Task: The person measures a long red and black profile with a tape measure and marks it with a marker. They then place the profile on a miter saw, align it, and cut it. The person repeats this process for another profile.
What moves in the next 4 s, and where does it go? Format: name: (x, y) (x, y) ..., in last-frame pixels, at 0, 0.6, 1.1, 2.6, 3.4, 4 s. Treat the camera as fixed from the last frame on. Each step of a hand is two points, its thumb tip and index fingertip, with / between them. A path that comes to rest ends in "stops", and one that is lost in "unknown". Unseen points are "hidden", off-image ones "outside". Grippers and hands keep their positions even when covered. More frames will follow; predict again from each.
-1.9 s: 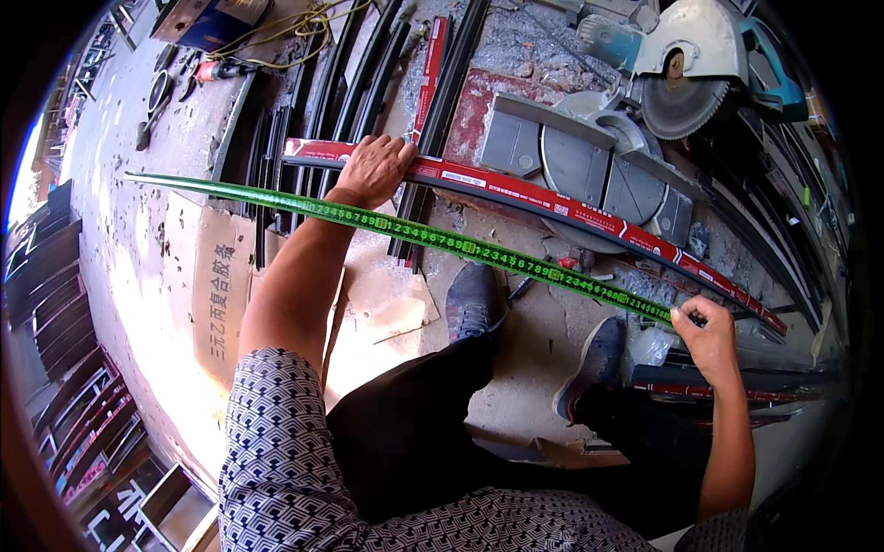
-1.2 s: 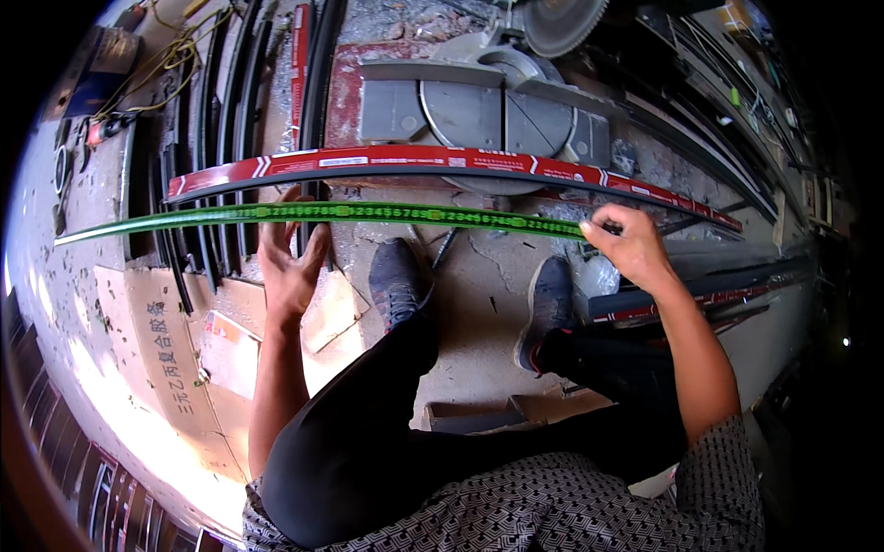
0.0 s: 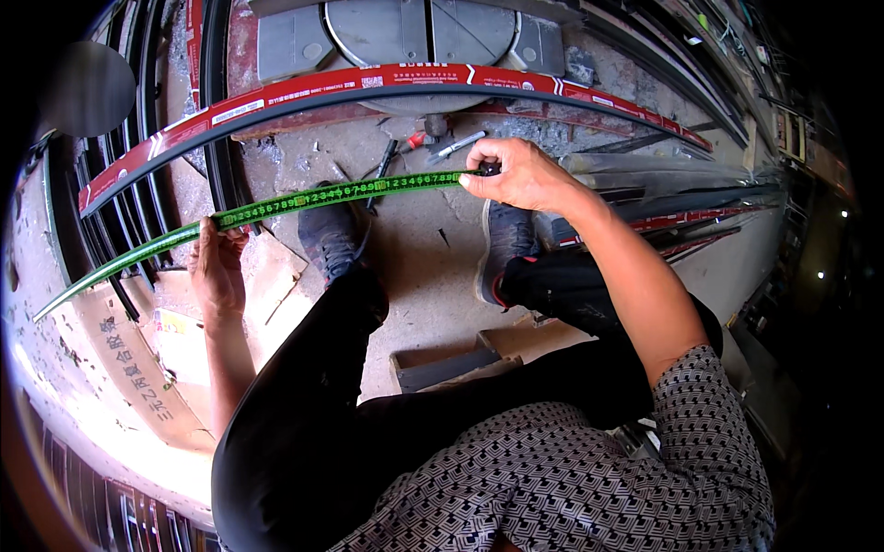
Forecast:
long red and black profile: (407, 79) (407, 79) (407, 79) (310, 107) (319, 114) (326, 126)
green tape measure: (283, 206) (281, 223) (275, 224) (251, 227) stops
left hand: (205, 223)/(219, 223) (240, 229)/(255, 238) (187, 176)/(216, 167) (69, 259)/(63, 249) (76, 255)/(75, 244) (83, 254)/(80, 243)
right hand: (466, 183)/(479, 174) (452, 190)/(454, 175) (458, 185)/(452, 161) (426, 125)/(421, 94) (414, 130)/(415, 94) (410, 135)/(409, 99)

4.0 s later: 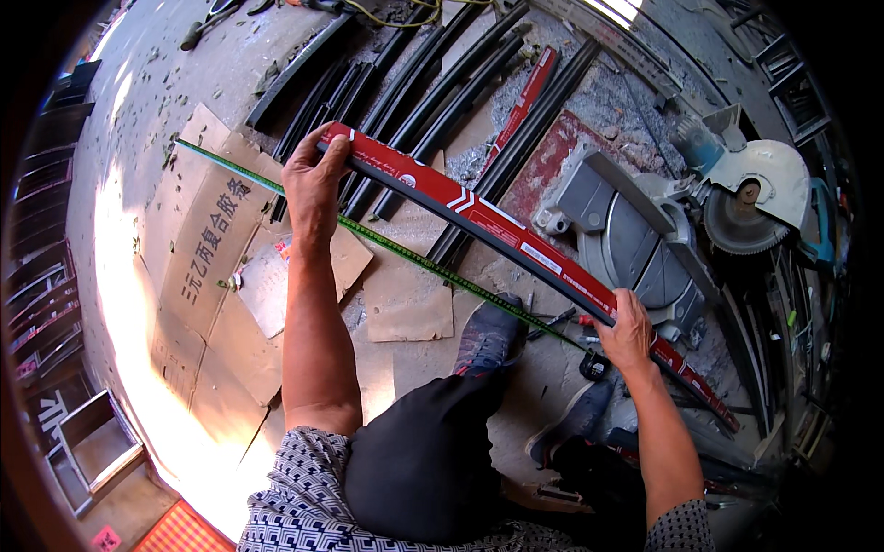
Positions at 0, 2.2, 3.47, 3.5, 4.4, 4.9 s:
long red and black profile: (532, 255) (541, 206) (595, 242) (593, 241) (622, 257) (612, 252)
green tape measure: (407, 255) (407, 255) (407, 255) (407, 255) (407, 255) (414, 274)
left hand: (341, 137)/(338, 124) (386, 99)/(396, 105) (418, 126)/(423, 130) (413, 125)/(418, 129) (388, 111)/(392, 115) (388, 113)/(396, 120)
right hand: (593, 317)/(613, 297) (605, 287)/(624, 264) (606, 291)/(632, 263) (616, 300)/(641, 273) (639, 333)/(659, 317) (569, 373)/(591, 349)

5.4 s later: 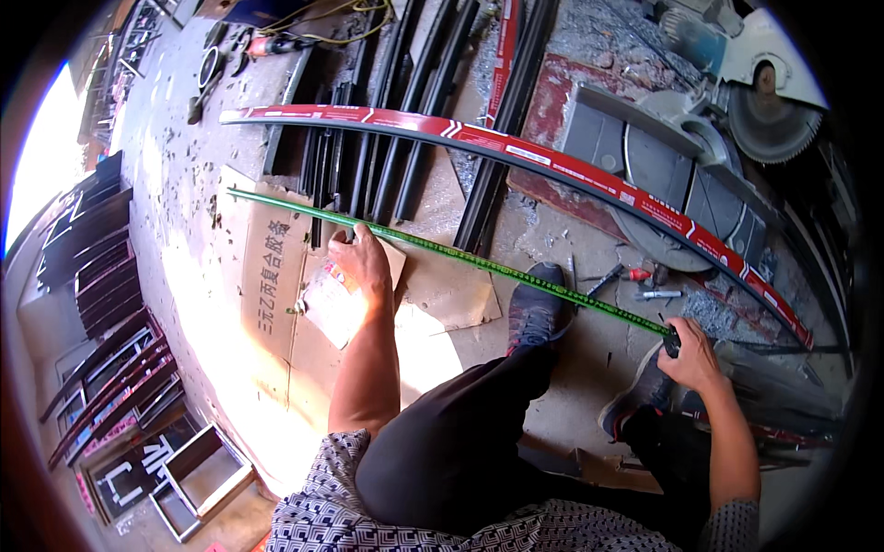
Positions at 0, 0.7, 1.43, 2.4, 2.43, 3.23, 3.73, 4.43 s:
long red and black profile: (552, 163) (552, 163) (552, 163) (678, 201) (673, 201) (693, 217) stops
green tape measure: (463, 257) (484, 161) (483, 144) (497, 162) (504, 163) stops
left hand: (357, 223)/(344, 235) (364, 134)/(381, 133) (387, 118)/(396, 122) (482, 143)/(464, 108) (492, 153)/(479, 112) (543, 175)/(551, 145) stops
right hand: (665, 351)/(671, 323) (724, 296)/(724, 266) (713, 265)/(713, 238) (691, 255)/(694, 230) (690, 255)/(694, 231) (684, 242)/(692, 232) (680, 236)/(692, 232) (676, 234)/(688, 228)

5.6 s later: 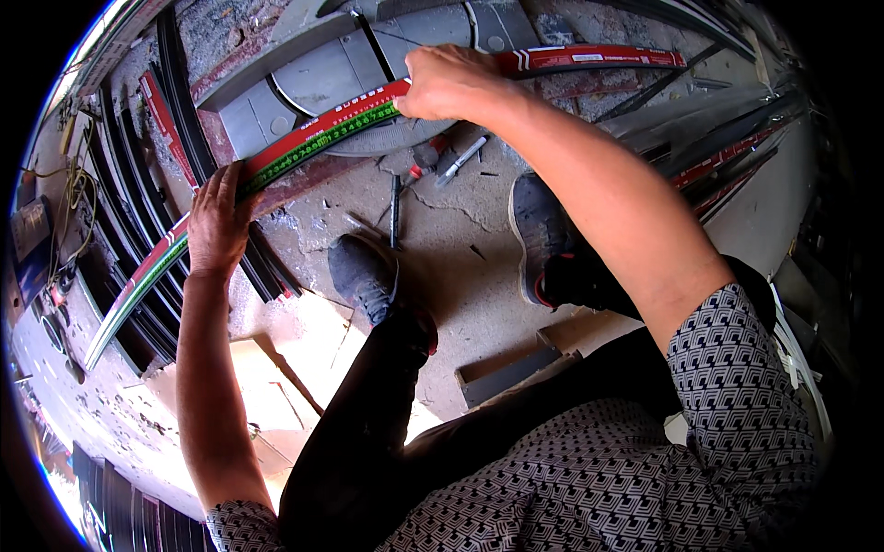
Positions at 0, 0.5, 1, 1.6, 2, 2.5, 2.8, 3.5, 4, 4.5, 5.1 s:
long red and black profile: (311, 131) (317, 128) (315, 125) (313, 128) (341, 111) (345, 110) (348, 109) (346, 108) (326, 122) stops
green tape measure: (276, 168) (278, 167) (287, 162) (265, 177) (264, 177) (257, 182) (256, 182) (257, 185) (271, 173) stops
left hand: (253, 191)/(237, 160) (256, 191)/(238, 158) (290, 172)/(266, 130) (407, 161)/(377, 107) (372, 138)/(329, 105) (352, 135)/(332, 108) (350, 134)/(333, 109) (351, 138)/(331, 107) (417, 150)/(399, 99) stops
right hand: (406, 103)/(423, 80) (408, 104)/(422, 78) (422, 95)/(419, 78) (414, 101)/(418, 78) (423, 96)/(423, 82) (409, 103)/(422, 78) (410, 102)/(423, 76) (437, 92)/(450, 69) (430, 95)/(446, 66) stops

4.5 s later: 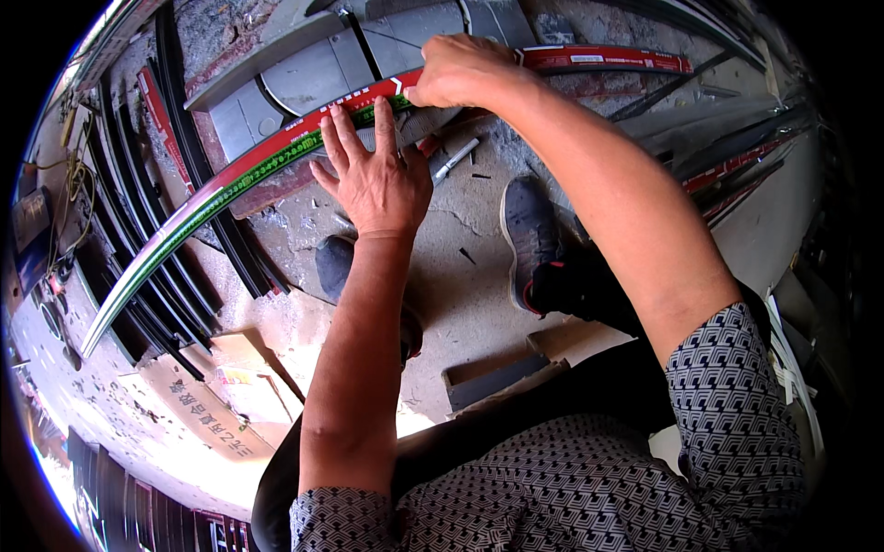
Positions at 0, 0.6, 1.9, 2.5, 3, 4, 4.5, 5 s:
white marker: (456, 157) (456, 157) (448, 172) (459, 143) (438, 139) (436, 128) (427, 122) (432, 117)
right hand: (420, 95)/(440, 67) (415, 97)/(443, 64) (452, 156)/(460, 163) (450, 146)/(457, 138) (421, 152)/(425, 151) (411, 139)/(432, 134) (411, 138)/(425, 133) (407, 135)/(422, 133)

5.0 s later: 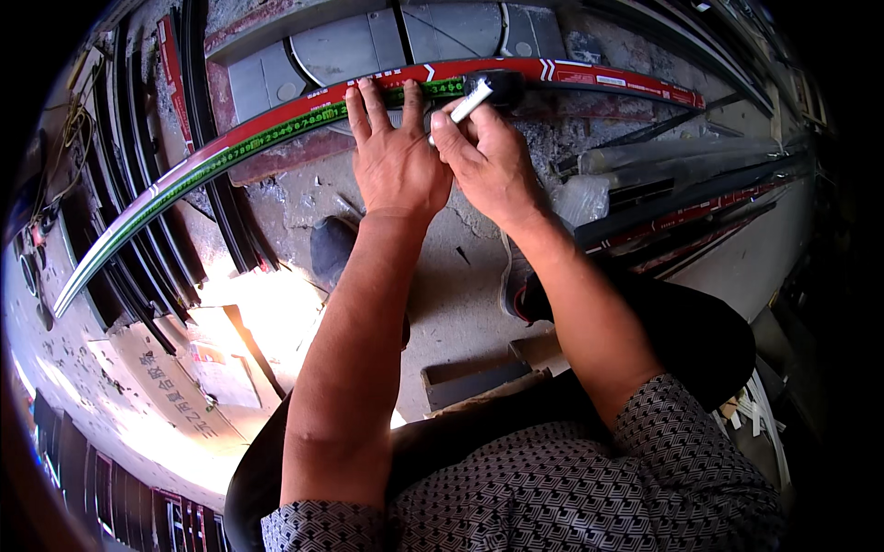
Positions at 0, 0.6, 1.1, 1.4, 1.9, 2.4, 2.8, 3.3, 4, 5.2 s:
white marker: (464, 108) (526, 37) (457, 40) (446, 51) (438, 58) (437, 60) (437, 60) (436, 60) (436, 59) (508, 113)
right hand: (433, 122)/(445, 123) (485, 43)/(483, 48) (432, 61)/(434, 49) (426, 69)/(425, 58) (423, 79)/(420, 65) (421, 79)/(421, 65) (421, 79)/(420, 66) (421, 80)/(419, 67) (421, 80)/(420, 65) (480, 127)/(485, 119)

